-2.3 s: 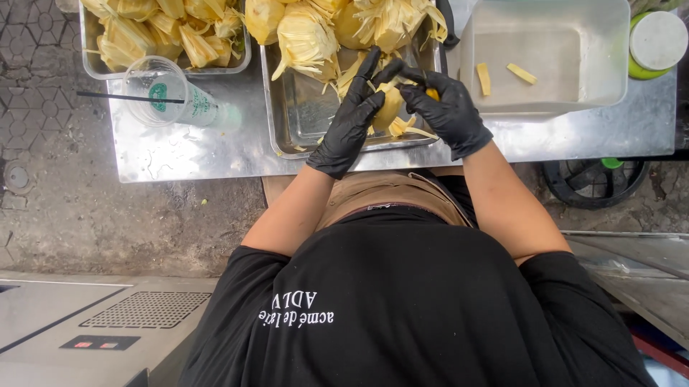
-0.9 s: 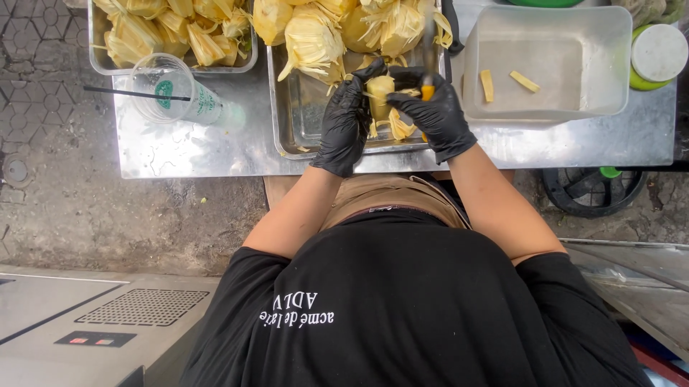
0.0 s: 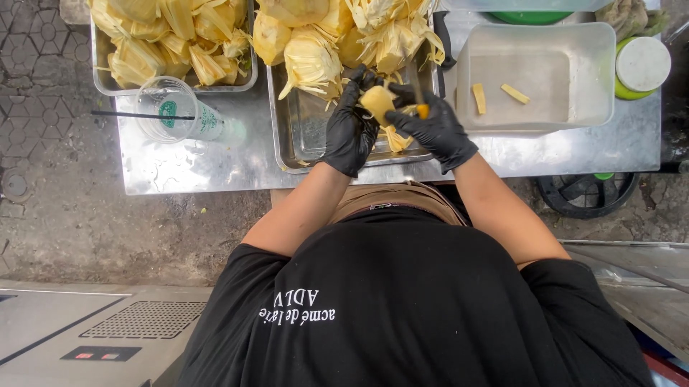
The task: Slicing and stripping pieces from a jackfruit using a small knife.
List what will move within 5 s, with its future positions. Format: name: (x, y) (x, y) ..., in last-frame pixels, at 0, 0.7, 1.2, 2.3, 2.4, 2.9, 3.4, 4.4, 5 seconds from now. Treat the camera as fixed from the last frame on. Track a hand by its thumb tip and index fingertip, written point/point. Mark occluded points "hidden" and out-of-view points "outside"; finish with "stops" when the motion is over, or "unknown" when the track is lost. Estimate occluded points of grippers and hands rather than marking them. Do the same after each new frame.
small knife with yellow handle: (417, 91) (474, 84) (489, 75) (486, 58) (471, 82) (423, 115) (409, 117) (410, 98) (376, 81)
small trimmed jackfruit pod: (378, 103) (448, 77) (465, 55) hidden hidden hidden hidden hidden hidden
large fibrous jackfruit chunk: (312, 61) (312, 61) (312, 61) (310, 73) (311, 69) (298, 82) (372, 131) (375, 105) (329, 111)
small fibrous jackfruit wedge: hidden hidden hidden hidden hidden hidden (313, 91) (289, 90) (297, 101)
left hand: (351, 84)/(362, 69) (409, 136)/(401, 97) (393, 137)/(397, 120) (331, 99)/(305, 40) (326, 100)/(303, 39) (290, 88)/(298, 69) (374, 154)/(365, 95) (307, 105)/(266, 78) (342, 144)/(285, 66)
right hand: (392, 114)/(394, 92) (468, 87)/(443, 87) (480, 61)/(462, 64) (492, 62)/(466, 54) (473, 89)/(455, 83) (415, 138)/(406, 122) (387, 155)/(382, 97) (378, 116)/(396, 86) (355, 117)/(355, 84)

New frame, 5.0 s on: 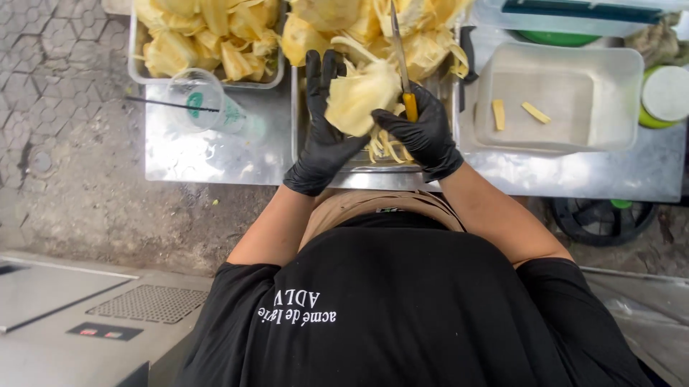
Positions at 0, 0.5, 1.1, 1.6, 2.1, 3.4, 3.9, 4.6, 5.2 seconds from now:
small knife with yellow handle: (405, 81) (429, 115) (404, 129) (398, 112) (410, 103) (401, 152) (467, 118) (397, 142) (356, 128)
large fibrous jackfruit chunk: (363, 99) (382, 104) (390, 108) (394, 111) (392, 121) (409, 112) (382, 130) (381, 109) (349, 107)
left hand: (369, 135)/(322, 56) (358, 93)/(372, 85) (369, 100)/(380, 90) (374, 102)/(388, 95) (378, 108)/(392, 99) (409, 135)/(401, 81) (389, 175)/(402, 120) (395, 140)/(392, 101) (361, 133)/(345, 100)
right hand: (380, 114)/(383, 82) (441, 133)/(446, 89) (413, 138)/(425, 95) (416, 128)/(429, 76) (429, 128)/(422, 90) (421, 160)/(418, 135) (475, 109)/(463, 126) (413, 158)/(417, 114) (376, 143)/(366, 101)

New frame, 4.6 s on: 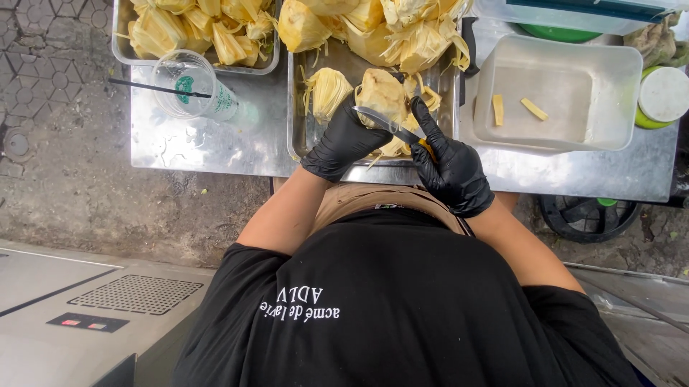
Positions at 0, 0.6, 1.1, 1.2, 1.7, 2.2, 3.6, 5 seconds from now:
small knife with yellow handle: (398, 131) (356, 117) (359, 102) (354, 94) (358, 80) hidden (408, 81) (447, 91)
large fibrous jackfruit chunk: (381, 97) (317, 114) (340, 116) (338, 114) (368, 100) (384, 104) (406, 89) (424, 100)
left hand: (396, 129)/(394, 89) (360, 122)/(345, 86) (378, 120)/(362, 88) (379, 126)/(371, 84) (388, 127)/(383, 85) (395, 134)/(386, 78) (376, 123)/(376, 87) (390, 106)/(386, 84)
right hand: (414, 149)/(420, 102) (376, 132)/(367, 88) (384, 120)/(376, 77) (383, 115)/(374, 70) (405, 113)/(405, 64) (407, 121)/(404, 82) (417, 112)/(412, 94) (457, 106)/(446, 115)

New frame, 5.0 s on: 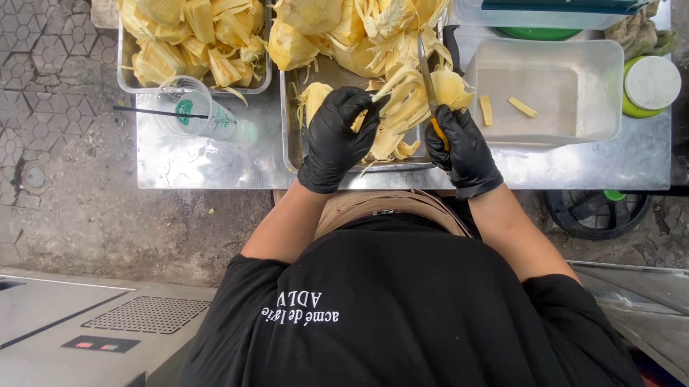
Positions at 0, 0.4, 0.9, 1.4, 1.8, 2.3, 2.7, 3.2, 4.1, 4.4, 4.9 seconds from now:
small knife with yellow handle: (431, 95) (420, 101) (411, 118) (412, 96) (412, 81) (393, 105) (419, 91) (409, 104) (434, 84) (439, 111) (433, 124)
large fibrous jackfruit chunk: (401, 108) (402, 102) (413, 109) (391, 120) stops
thin yellow jackfruit strip: hidden hidden hidden (358, 63) (378, 78) (385, 99) (382, 94) (374, 93) (379, 98) (475, 57) (502, 73)
left hand: (376, 114)/(369, 93) (407, 129)/(402, 101) (384, 128)/(386, 117) (342, 76)/(349, 65) (375, 101)/(370, 86) (382, 113)/(379, 102) (372, 106)/(376, 96) (366, 96)/(377, 80) (375, 105)/(377, 88) (465, 60)/(477, 40) (463, 21)/(499, 21)
right hand: (442, 108)/(433, 118) (435, 115)/(426, 125) (426, 127)/(416, 127) (415, 136)/(415, 129) (422, 114)/(424, 77) (399, 118)/(391, 96) (427, 97)/(416, 102) (412, 116)/(411, 111) (412, 95)/(415, 95) (429, 122)/(427, 111) (419, 135)/(421, 135)

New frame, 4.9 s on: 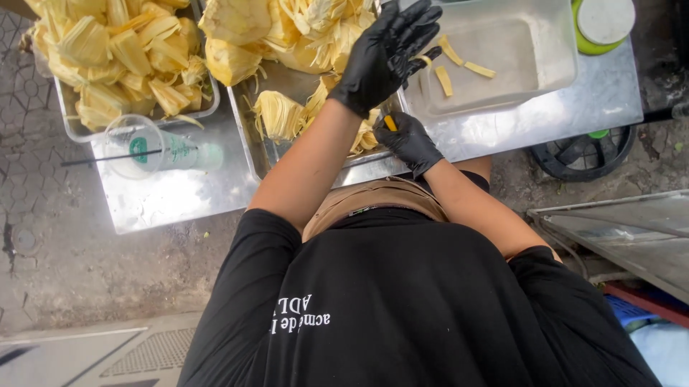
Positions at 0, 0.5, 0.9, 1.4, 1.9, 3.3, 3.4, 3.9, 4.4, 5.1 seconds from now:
small knife with yellow handle: (388, 118) (397, 88) (389, 86) (392, 90) (390, 95) (396, 95) (390, 108) (367, 101) (370, 97) (364, 83)
large fibrous jackfruit chunk: (303, 148) (303, 148) (303, 148) (313, 142) (333, 130) (311, 135) (307, 123) (296, 117) (277, 125) (259, 120)
left hand: (389, 13)/(426, 5) (281, 62)/(316, 37) (258, 74)/(301, 47) (346, 142)/(346, 108) (346, 151)/(357, 138) (313, 148)/(315, 116) (320, 141)/(314, 109) (338, 135)/(288, 78) (342, 126)/(285, 82) (308, 131)/(288, 80)
right hand: (375, 132)/(379, 131) (384, 116)/(378, 104) (371, 99)/(372, 95) (373, 103)/(373, 83) (370, 121)/(367, 112) (373, 111)/(378, 86) (367, 126)/(368, 102) (346, 118)/(344, 103) (355, 107)/(357, 73) (353, 112)/(364, 98)

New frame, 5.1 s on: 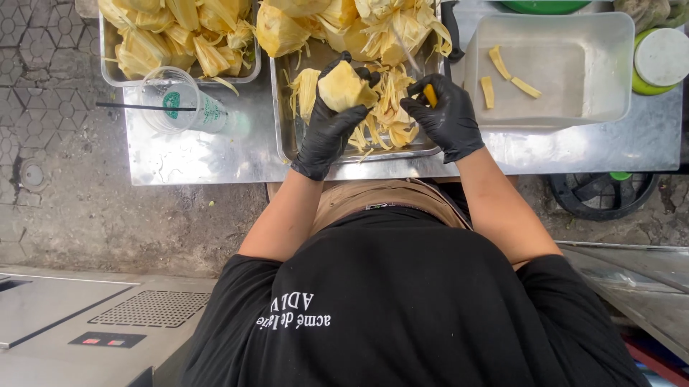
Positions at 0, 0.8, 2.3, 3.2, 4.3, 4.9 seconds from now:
small knife with yellow handle: (420, 75) (413, 81) (399, 131) (374, 106) (426, 66) (415, 96)
large fibrous jackfruit chunk: (344, 87) (374, 109) (378, 110) (384, 114) (375, 101) (369, 104)
left hand: (359, 114)/(346, 59) (363, 102)/(364, 85) (380, 123)/(368, 92) (378, 124)/(369, 105) (370, 109)/(374, 90) (373, 117)/(371, 90)
right hand: (403, 103)/(416, 90) (399, 119)/(398, 110) (414, 152)/(413, 100) (403, 135)/(400, 111) (435, 100)/(429, 78) (416, 110)/(410, 94)

